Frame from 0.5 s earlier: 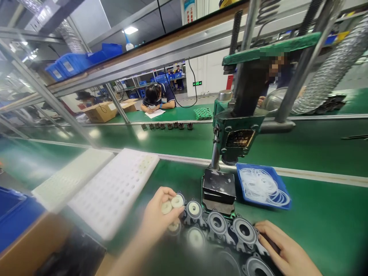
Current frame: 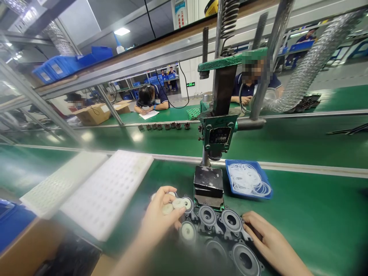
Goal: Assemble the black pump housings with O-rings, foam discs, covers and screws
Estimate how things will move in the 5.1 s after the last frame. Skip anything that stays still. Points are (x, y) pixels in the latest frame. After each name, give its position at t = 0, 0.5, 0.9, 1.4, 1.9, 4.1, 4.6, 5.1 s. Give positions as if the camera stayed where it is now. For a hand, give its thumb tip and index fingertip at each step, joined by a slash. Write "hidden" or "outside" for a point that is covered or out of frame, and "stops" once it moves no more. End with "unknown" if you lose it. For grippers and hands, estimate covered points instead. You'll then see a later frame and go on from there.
white impeller rotor: (179, 204) (183, 208) (185, 205) (205, 212) (206, 215) stops
white impeller rotor: (167, 209) (172, 219) (179, 221) (198, 218) (201, 220) hidden hidden hidden
pair of white impeller rotors: hidden hidden hidden hidden hidden hidden (129, 164) (150, 180)
left hand: (184, 207)/(175, 193) (182, 212)/(175, 191) (181, 197)/(186, 192) (207, 216)/(210, 205) (203, 217)/(209, 199) (131, 165)/(130, 166) (128, 161)/(128, 162) (147, 173)/(152, 174)

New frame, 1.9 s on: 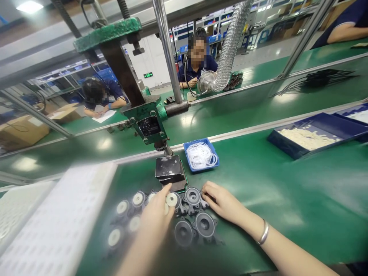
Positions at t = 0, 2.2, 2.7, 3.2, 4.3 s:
white impeller rotor: (166, 209) hidden hidden hidden (186, 239)
pair of white impeller rotors: hidden hidden (84, 181) (110, 190) (186, 202)
left hand: (169, 204)/(170, 185) (87, 182)/(86, 183) (78, 179)/(81, 180) (101, 186)/(106, 184) (192, 201)/(189, 187)

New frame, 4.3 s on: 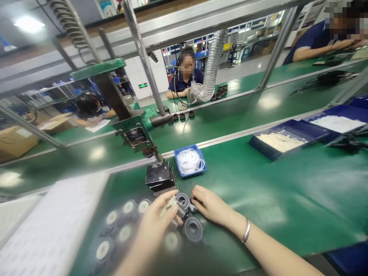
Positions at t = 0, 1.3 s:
pair of white impeller rotors: (174, 205) (180, 201)
left hand: (178, 203)/(177, 191) (197, 226)/(205, 207)

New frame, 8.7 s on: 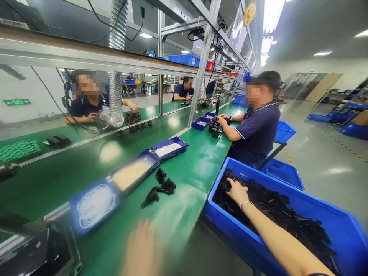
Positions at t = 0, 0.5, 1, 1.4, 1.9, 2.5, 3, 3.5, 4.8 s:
handful of black pump covers: (229, 184) (241, 188) (212, 169) (168, 180) (164, 185) stops
right hand: (228, 191)/(228, 181) (237, 187)/(241, 181) (207, 175)/(209, 161) (177, 187)/(172, 170) (170, 166)/(169, 160) (167, 160)/(169, 159) (171, 154)/(174, 153) (169, 151)/(173, 154) (156, 244)/(156, 246)

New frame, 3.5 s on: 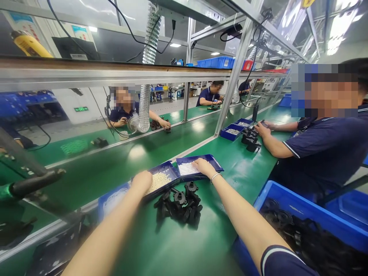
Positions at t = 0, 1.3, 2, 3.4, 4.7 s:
small white shaft pin: hidden (167, 274) outside (156, 256) outside
black pump cover with spout: hidden hidden hidden (148, 264) outside
left hand: (154, 181)/(150, 182) outside/(157, 275) (154, 272)/outside outside/(149, 246) outside/(146, 256)
right hand: (191, 163)/(195, 166) outside outside (158, 256)/(157, 263) outside

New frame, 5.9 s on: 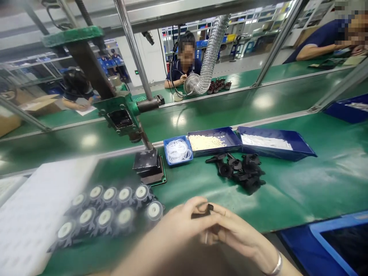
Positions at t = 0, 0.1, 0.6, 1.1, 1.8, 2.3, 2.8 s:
small white shaft pin: (206, 237) (206, 228) (214, 206) (203, 196) hidden hidden hidden
black pump cover with spout: (206, 217) (208, 214) (216, 196) (209, 186) (199, 200) stops
black round pump housing: (154, 211) (154, 211) (175, 209) (197, 208) (191, 208) stops
left hand: (206, 223)/(211, 204) (189, 230)/(195, 197) (174, 221)/(188, 206) (201, 222)/(191, 186) (202, 223)/(192, 186) (203, 224)/(200, 198) (205, 226)/(200, 199)
right hand: (211, 212)/(201, 212) (212, 206)/(202, 206) (221, 189)/(213, 190) (213, 182)/(206, 180) (197, 206)/(196, 197) (195, 203)/(204, 203) (194, 204)/(203, 205)

